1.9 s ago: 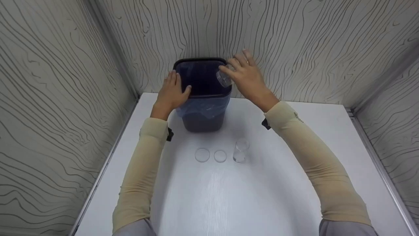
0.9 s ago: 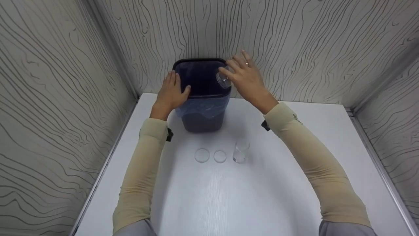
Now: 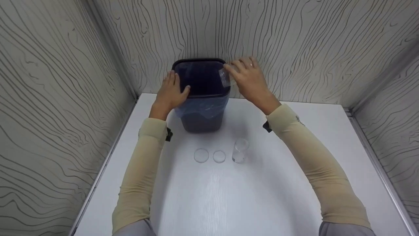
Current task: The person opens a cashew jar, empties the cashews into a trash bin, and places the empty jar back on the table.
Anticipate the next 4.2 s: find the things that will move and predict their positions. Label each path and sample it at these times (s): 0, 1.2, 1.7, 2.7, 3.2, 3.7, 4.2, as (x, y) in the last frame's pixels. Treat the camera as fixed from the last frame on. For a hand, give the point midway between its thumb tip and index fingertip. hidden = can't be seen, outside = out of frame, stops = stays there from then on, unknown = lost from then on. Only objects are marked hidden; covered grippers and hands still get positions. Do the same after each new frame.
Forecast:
clear cashew jar: (231, 76) (234, 77) (236, 77) (245, 79) (251, 82) (256, 85) (260, 88)
right hand: (236, 77) (240, 81) (241, 82) (252, 86) (256, 89) (260, 92) (264, 95)

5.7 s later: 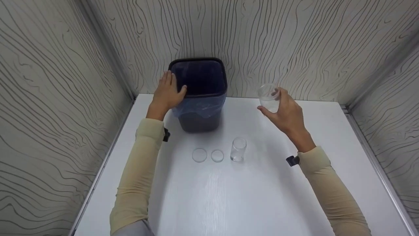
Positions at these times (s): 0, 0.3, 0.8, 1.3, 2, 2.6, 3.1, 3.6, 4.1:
clear cashew jar: (269, 98) (271, 100) (272, 104) (273, 109) (272, 117) (271, 123) (270, 129) (269, 134) (269, 139)
right hand: (273, 105) (275, 107) (276, 111) (276, 116) (275, 123) (274, 130) (273, 134) (272, 139) (272, 145)

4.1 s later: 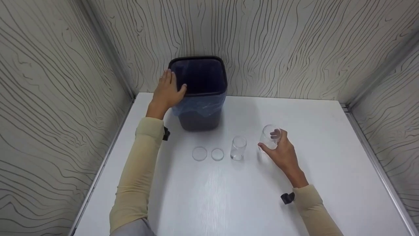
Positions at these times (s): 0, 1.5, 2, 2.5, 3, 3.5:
clear cashew jar: (269, 138) (264, 146) stops
right hand: (272, 143) (267, 152) stops

